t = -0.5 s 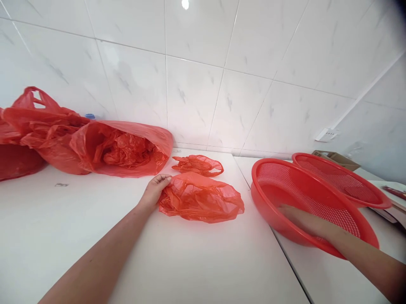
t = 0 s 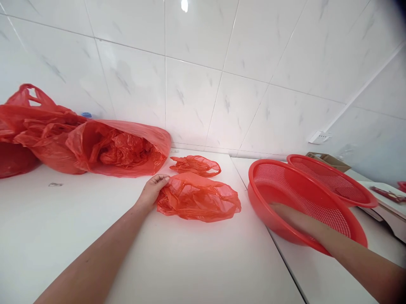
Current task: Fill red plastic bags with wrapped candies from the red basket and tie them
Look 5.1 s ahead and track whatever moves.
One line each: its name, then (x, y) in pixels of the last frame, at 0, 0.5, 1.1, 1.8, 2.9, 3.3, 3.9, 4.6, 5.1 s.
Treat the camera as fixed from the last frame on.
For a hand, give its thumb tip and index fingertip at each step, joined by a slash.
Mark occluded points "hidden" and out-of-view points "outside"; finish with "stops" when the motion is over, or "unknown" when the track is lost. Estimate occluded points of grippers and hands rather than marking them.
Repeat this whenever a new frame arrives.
red plastic bag: (198, 198) (198, 200) (193, 210) (187, 193) (191, 193) (196, 192) (195, 192) (193, 193) (200, 188)
bunch of red wrapped candies: hidden (282, 189) (177, 202) (195, 189) (195, 189) (195, 189) (196, 188) (202, 188) (194, 192)
left hand: (170, 179)/(168, 180) (170, 178)/(168, 182) (171, 180)/(167, 183) (168, 178)/(164, 182) (175, 190)/(168, 172) (167, 182)/(156, 173) (172, 188)/(168, 174) (167, 186)/(164, 171) (195, 196)/(193, 189)

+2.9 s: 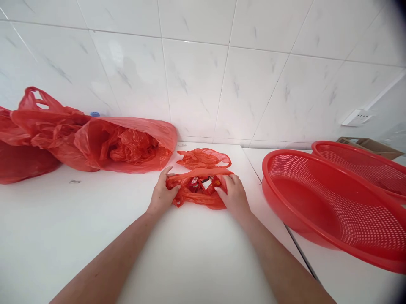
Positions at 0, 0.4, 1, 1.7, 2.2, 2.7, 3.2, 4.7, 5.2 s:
red plastic bag: (198, 189) (202, 187) (201, 189) (199, 189) (205, 185) (206, 185) (206, 185) (206, 185) (204, 190)
bunch of red wrapped candies: (203, 183) (203, 183) (204, 183) (210, 182) (201, 187) (204, 189) (198, 188) (204, 193) (220, 181)
left hand: (181, 186)/(173, 167) (172, 178)/(161, 169) (178, 184)/(173, 169) (172, 182)/(169, 166) (201, 193)/(199, 185) (205, 199)/(194, 184) (197, 189)/(195, 180) (205, 198)/(203, 197) (186, 186)/(179, 171)
right hand: (220, 187)/(220, 176) (234, 180)/(244, 167) (216, 187)/(210, 181) (219, 187)/(219, 182) (208, 193)/(205, 188) (213, 194)/(213, 191) (202, 202)/(206, 186) (215, 190)/(209, 195) (229, 183)/(227, 179)

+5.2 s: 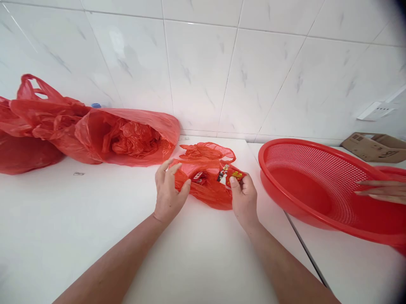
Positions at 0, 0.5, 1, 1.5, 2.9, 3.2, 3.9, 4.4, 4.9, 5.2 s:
red plastic bag: (208, 185) (206, 187) (207, 185) (208, 181) (231, 159) (236, 166) (219, 178) (211, 185) (205, 195) (205, 202)
bunch of red wrapped candies: (223, 177) (215, 181) (210, 182) (211, 180) hidden hidden hidden hidden hidden hidden
left hand: (189, 181)/(182, 165) (179, 180)/(172, 162) (183, 178)/(174, 164) (183, 181)/(177, 165) (175, 137)/(178, 132) (184, 148)/(182, 142) (194, 184)/(183, 153) (189, 166)/(193, 164) (199, 170)/(203, 172) (208, 179)/(209, 181)
right hand: (234, 178)/(232, 175) (234, 181)/(227, 173) (222, 185)/(215, 180) (209, 197)/(201, 195) (291, 91)/(289, 95) (273, 83)/(273, 90) (249, 168)/(276, 150) (241, 156)/(238, 158) (211, 169)/(204, 166) (202, 177)/(199, 174)

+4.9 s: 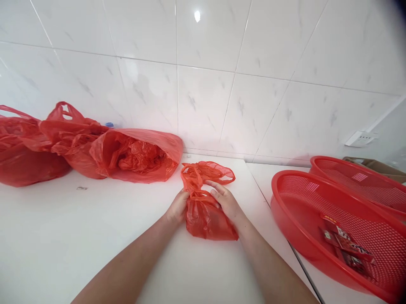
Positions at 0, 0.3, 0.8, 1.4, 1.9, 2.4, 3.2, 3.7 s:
red plastic bag: (207, 215) (206, 223) (208, 222) (210, 222) (213, 218) (224, 216) (155, 209) (100, 203)
left hand: (201, 189)/(204, 192) (210, 199)/(210, 201) (203, 190)/(214, 195) (204, 194)/(211, 188) (203, 201)/(209, 193) (215, 226)/(215, 228) unknown
right hand: (213, 190)/(206, 186) (204, 197)/(201, 194) (211, 192)/(206, 193) (213, 197)/(209, 193) (223, 189)/(221, 186) (233, 192)/(228, 190) (231, 188)/(231, 181) (229, 186)/(227, 179)

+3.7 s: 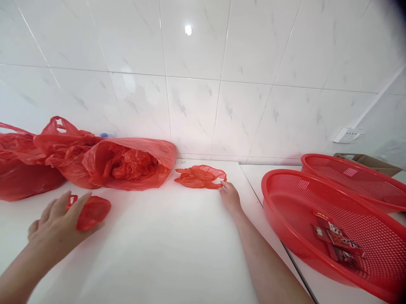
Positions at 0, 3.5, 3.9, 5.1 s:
red plastic bag: (91, 212) (67, 227) stops
red plastic bag: (200, 177) (203, 222) (199, 218) (200, 215)
left hand: (98, 212)/(89, 196) (205, 217)/(211, 210) (191, 221)/(197, 201) (183, 197)/(182, 189)
right hand: (221, 189)/(220, 182) (206, 202)/(208, 204) (217, 189)/(212, 196) (205, 212)/(198, 199)

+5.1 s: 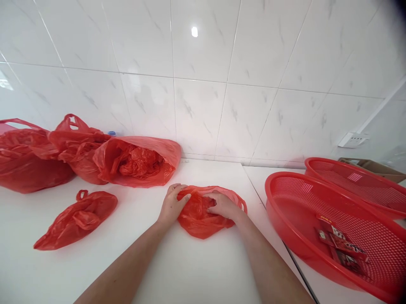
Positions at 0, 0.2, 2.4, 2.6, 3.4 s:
bunch of red wrapped candies: (339, 238) (339, 238) hidden hidden (308, 192)
left hand: (188, 194)/(187, 187) (185, 193)/(184, 191) (183, 192)/(182, 194) stops
right hand: (209, 210)/(202, 197) (209, 210)/(203, 206) unknown

